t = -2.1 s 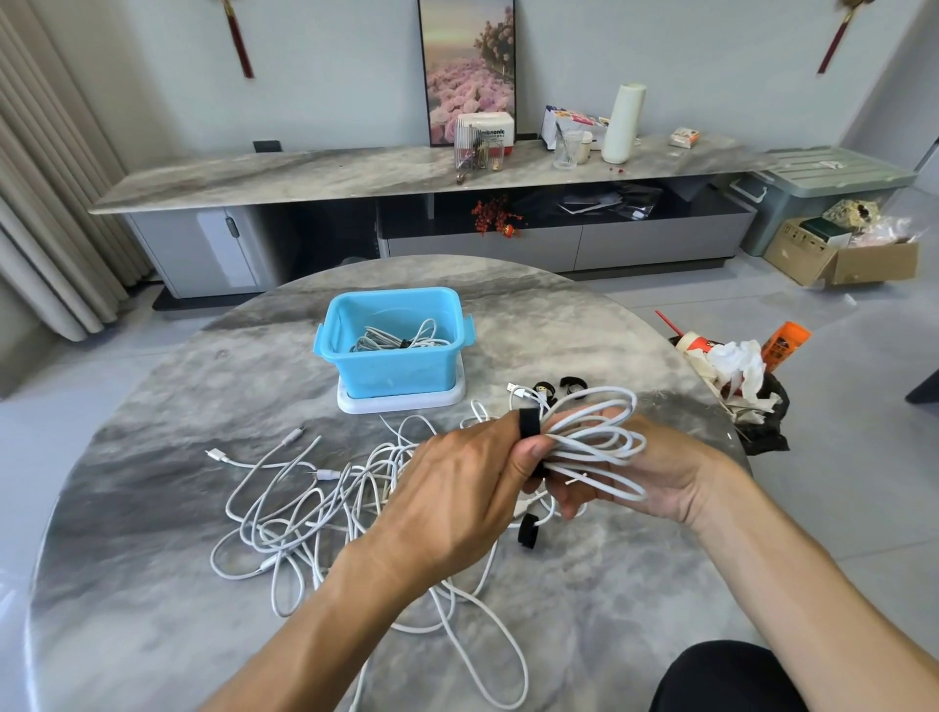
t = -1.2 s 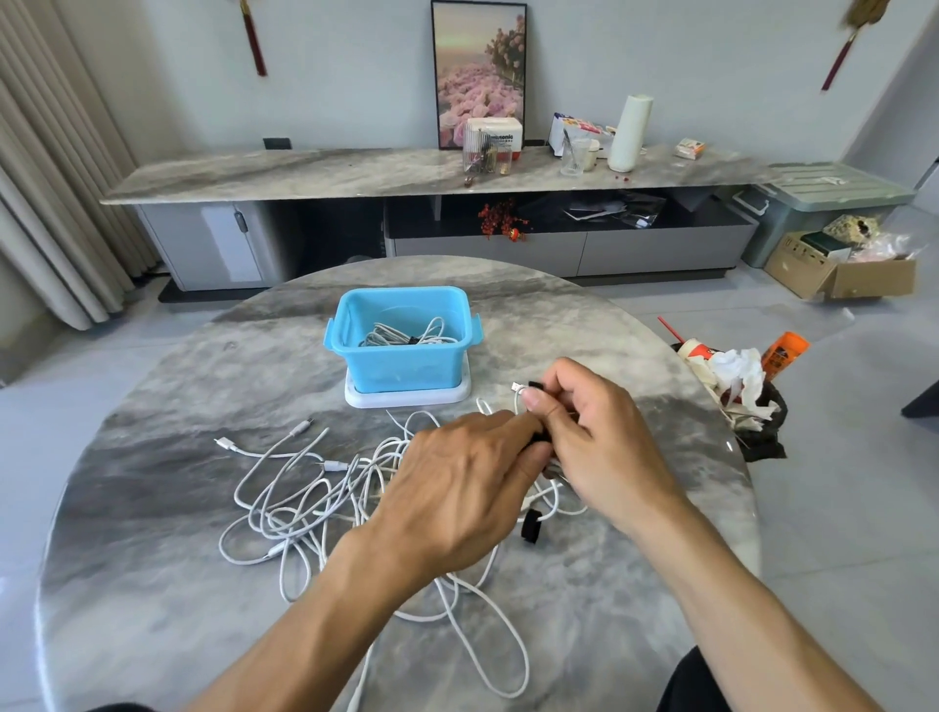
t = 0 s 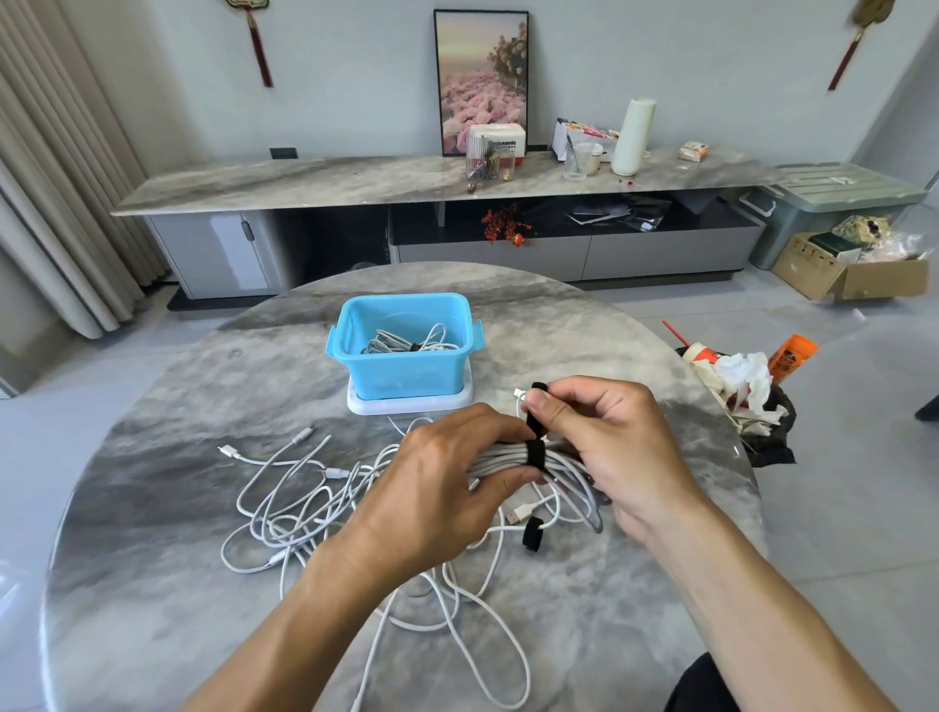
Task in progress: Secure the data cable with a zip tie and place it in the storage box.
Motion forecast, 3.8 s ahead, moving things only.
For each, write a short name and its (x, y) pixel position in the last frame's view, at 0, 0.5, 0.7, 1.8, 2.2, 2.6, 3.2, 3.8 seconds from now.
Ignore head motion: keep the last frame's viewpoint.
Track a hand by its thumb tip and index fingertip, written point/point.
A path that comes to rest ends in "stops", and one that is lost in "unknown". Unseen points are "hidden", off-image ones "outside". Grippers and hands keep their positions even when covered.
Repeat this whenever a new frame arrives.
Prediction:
white coiled data cable: (540, 464) (541, 455) (546, 462) (491, 458) (470, 460) (450, 451) (413, 389) (395, 312)
black cable tie strap: (536, 440) (534, 430) (536, 437) (490, 464) (472, 452) (464, 434) (422, 407) (403, 312)
left hand: (542, 465)/(532, 434) (537, 454)/(528, 436) (537, 459)/(531, 445) (489, 458)/(502, 472) (479, 445)/(493, 455) (467, 436)/(482, 445) (449, 427)/(438, 409) (365, 376)/(391, 373)
right hand: (526, 395)/(525, 413) (529, 401)/(530, 405) (525, 406)/(525, 411) (493, 439)/(490, 442) (493, 446)/(481, 430) (480, 428)/(486, 421) (438, 433)/(428, 398) (445, 334)/(416, 297)

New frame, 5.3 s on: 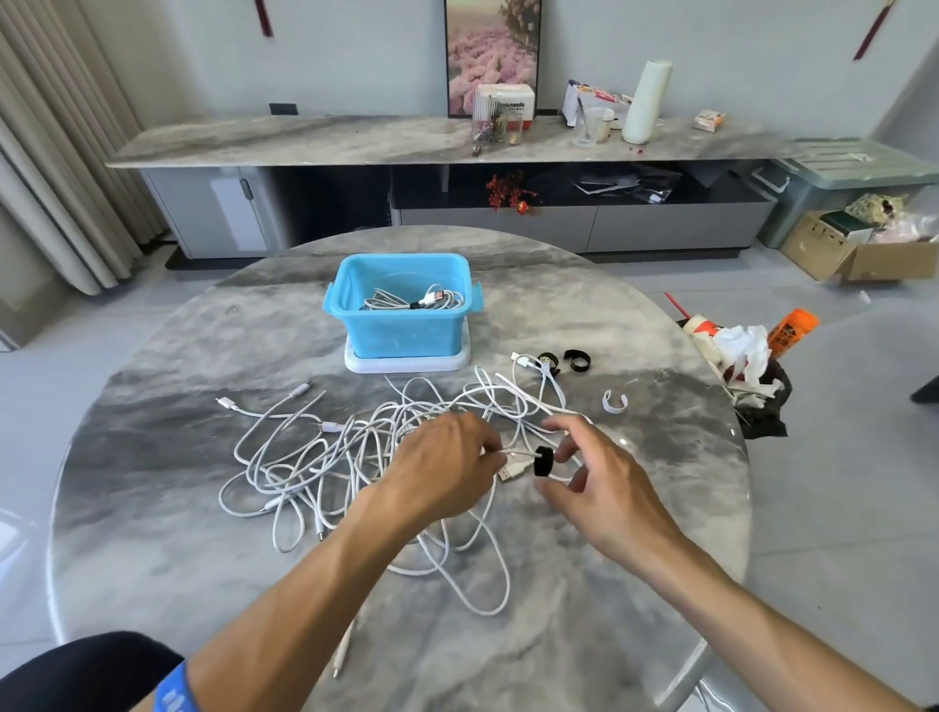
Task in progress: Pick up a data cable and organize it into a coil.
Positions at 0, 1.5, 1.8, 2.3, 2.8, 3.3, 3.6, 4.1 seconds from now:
black cable tie strap: (543, 461) (639, 443) stops
white USB data cable: (511, 455) (565, 385) (493, 402) (521, 330) (501, 338) (495, 359) (510, 366) (496, 332)
left hand: (506, 447)/(501, 451) (498, 427)/(474, 457) (498, 382)/(482, 427) (477, 365)/(456, 418) (445, 343)/(465, 380) (474, 351)/(509, 371) (496, 383)/(512, 419) (469, 347)/(491, 376)
right hand: (538, 480)/(536, 440) (639, 371)/(624, 376) (559, 397)/(549, 319) (596, 312)/(577, 338) (512, 421)/(502, 407) (494, 374)/(473, 373) (519, 354)/(499, 341) (471, 438)/(462, 400)

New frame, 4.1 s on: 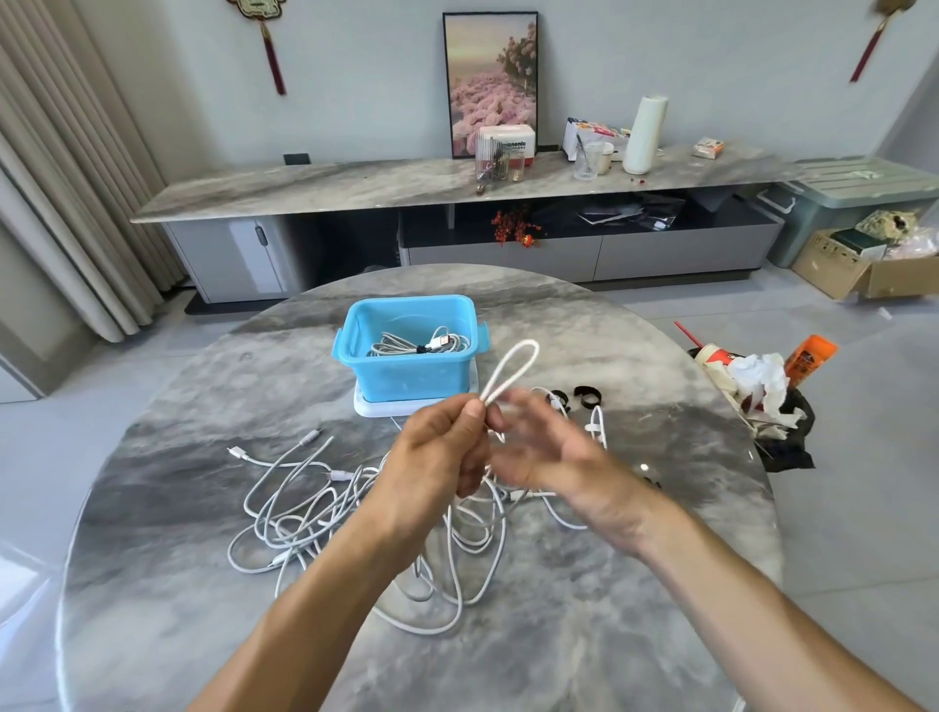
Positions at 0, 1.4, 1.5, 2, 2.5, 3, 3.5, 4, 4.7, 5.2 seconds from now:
white USB data cable: (499, 385) (518, 421) (527, 426) (551, 455) (543, 444) (568, 453) (561, 429) (461, 348) (545, 417) (544, 417)
white cable tie strap: (744, 673) (744, 673) (744, 673) (760, 681) (640, 580) (619, 566) stops
left hand: (473, 400)/(495, 430) (501, 426)/(518, 459) (515, 437)/(526, 469) (535, 459)/(550, 505) (526, 449)/(544, 495) (556, 467)/(556, 519) (544, 446)/(550, 492) (449, 384)/(450, 418) (536, 427)/(542, 490) (536, 430)/(518, 497)
right hand: (477, 493)/(468, 453) (541, 414)/(522, 426) (550, 427)/(531, 433) (722, 620)/(743, 639) (624, 589)/(607, 584) (581, 383)/(546, 384) (568, 376)/(532, 401) (587, 410)/(585, 432) (576, 406)/(557, 417) (572, 399)/(584, 372)

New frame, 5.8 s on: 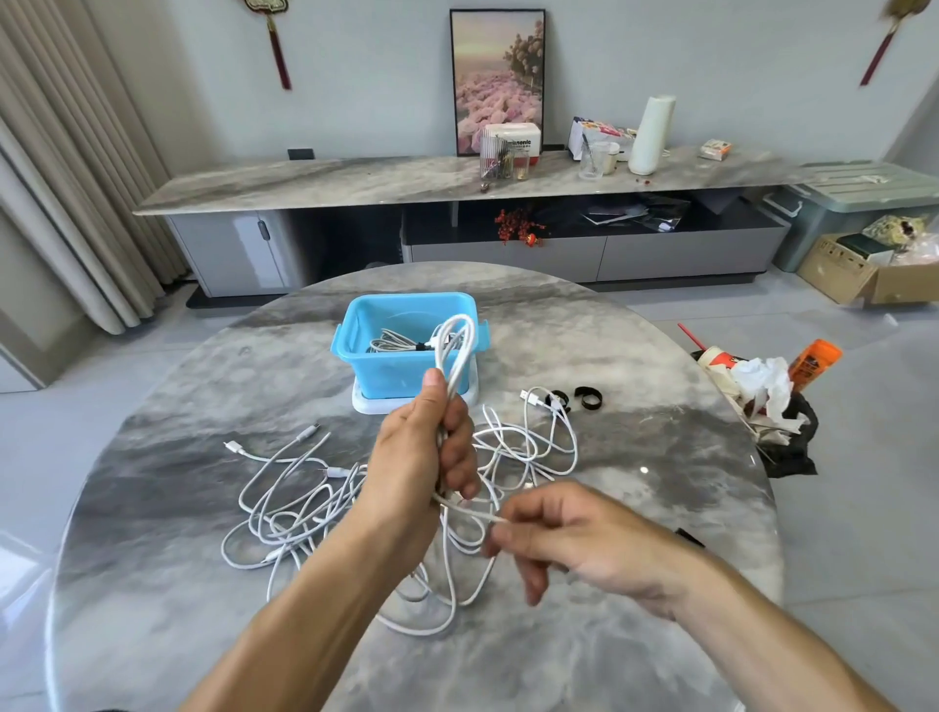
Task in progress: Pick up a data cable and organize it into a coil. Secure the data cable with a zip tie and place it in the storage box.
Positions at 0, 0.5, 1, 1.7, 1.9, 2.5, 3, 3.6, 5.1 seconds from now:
white USB data cable: (450, 364) (538, 417) (538, 422) (563, 491) (560, 474) (594, 516) (532, 443) (524, 438) (544, 445)
white cable tie strap: (617, 571) (617, 571) (617, 571) (617, 571) (617, 571) (617, 571) (617, 571) (581, 508) (570, 473)
left hand: (441, 367)/(453, 425) (534, 431)/(521, 487) (554, 450)/(555, 507) (583, 479)/(569, 525) (569, 467)/(553, 515) (597, 492)/(607, 542) (517, 453)/(530, 488) (507, 450)/(523, 485) (531, 457)/(545, 510)
right hand: (491, 526)/(489, 548) (557, 445)/(553, 447) (548, 440)/(552, 439) (586, 361)/(585, 444) (578, 368)/(561, 425) (614, 358)/(614, 446) (623, 533)/(619, 529) (580, 517)/(574, 519) (552, 464)/(544, 458)

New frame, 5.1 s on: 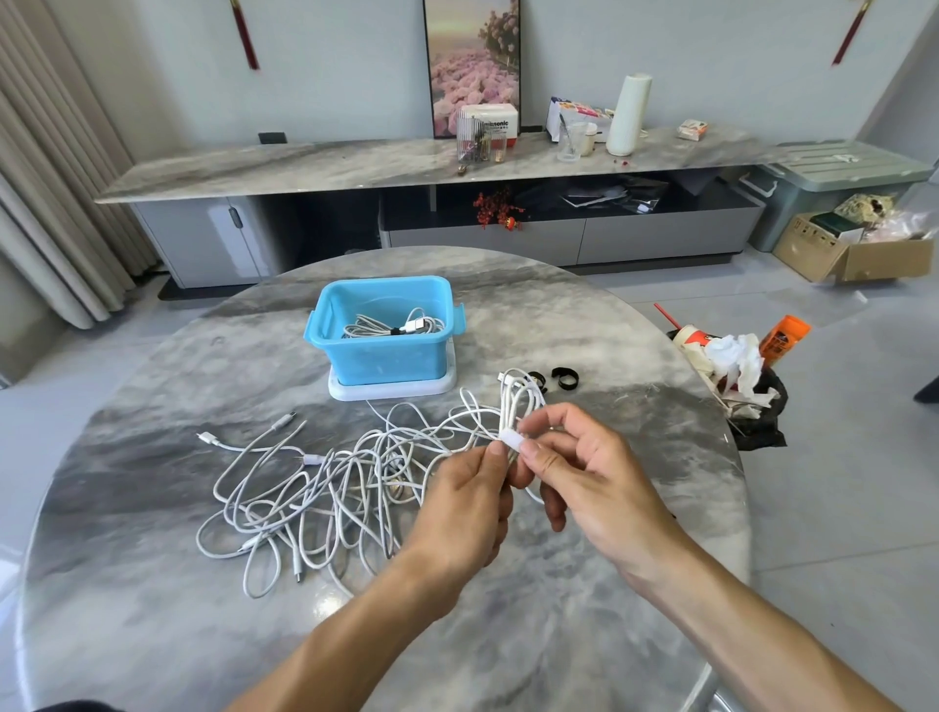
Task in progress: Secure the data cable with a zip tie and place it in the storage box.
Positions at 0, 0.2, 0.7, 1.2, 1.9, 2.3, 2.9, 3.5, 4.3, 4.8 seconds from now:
white USB data cable: (514, 423) (525, 423) (531, 423) (526, 424) (593, 475) (615, 511) (600, 569) (549, 513) (561, 523) (563, 509)
white cable tie strap: (512, 439) (510, 448) (520, 449) (516, 457) (570, 507) (586, 538) (561, 524) (558, 485) (575, 486) (598, 514)
left hand: (501, 435)/(515, 487) (510, 462)/(524, 501) (509, 434)/(545, 496) (497, 414)/(488, 478) (545, 459)/(524, 500) (564, 496)/(538, 519) (582, 562)/(552, 564) (565, 489)/(545, 486) (576, 513)/(556, 513) (567, 513)/(573, 484)
right hand: (521, 441)/(513, 435) (523, 443)/(518, 449) (512, 446)/(525, 455) (518, 478)/(521, 483) (544, 493)/(514, 547) (560, 533)/(565, 560) (543, 521)/(560, 550) (551, 464)/(543, 498) (553, 472)/(548, 506) (559, 462)/(552, 492)

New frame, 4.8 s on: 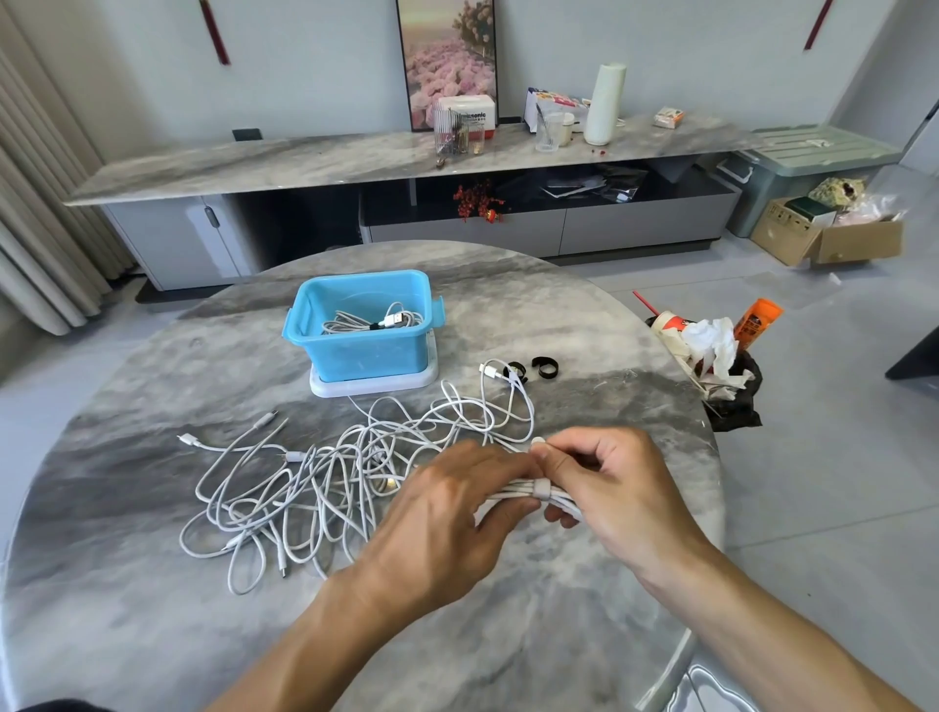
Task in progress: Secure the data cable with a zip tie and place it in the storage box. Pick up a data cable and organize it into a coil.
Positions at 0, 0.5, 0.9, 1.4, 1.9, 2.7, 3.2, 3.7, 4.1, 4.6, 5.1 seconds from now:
white USB data cable: (536, 492) (547, 501) (524, 481) (539, 485) (539, 488) (491, 489) (378, 427) (322, 314) stops
white cable tie strap: (541, 486) (547, 497) (530, 475) (536, 476) (536, 479) (488, 483) (401, 416) (335, 314) (326, 312) (318, 312) (318, 312)
white USB data cable: hidden hidden hidden hidden hidden hidden hidden hidden (358, 489) (408, 483) (348, 329)
left hand: (539, 495)/(545, 467) (544, 497)/(536, 482) (536, 479)/(512, 482) (537, 477)/(544, 461) (539, 479)/(521, 485) (492, 483)/(485, 477) (418, 408)/(430, 410) (252, 356)/(297, 358) (240, 348)/(286, 348) (288, 358)/(323, 360) (400, 388)/(402, 401)
right hand: (532, 447)/(525, 476) (529, 456)/(528, 479) (527, 446)/(528, 468) (524, 437)/(516, 456) (526, 448)/(519, 464) (501, 488)/(487, 460) (449, 416)/(441, 393) (371, 315)/(360, 304) (386, 335)/(385, 307) (446, 488)/(449, 485) (481, 318)/(474, 322)

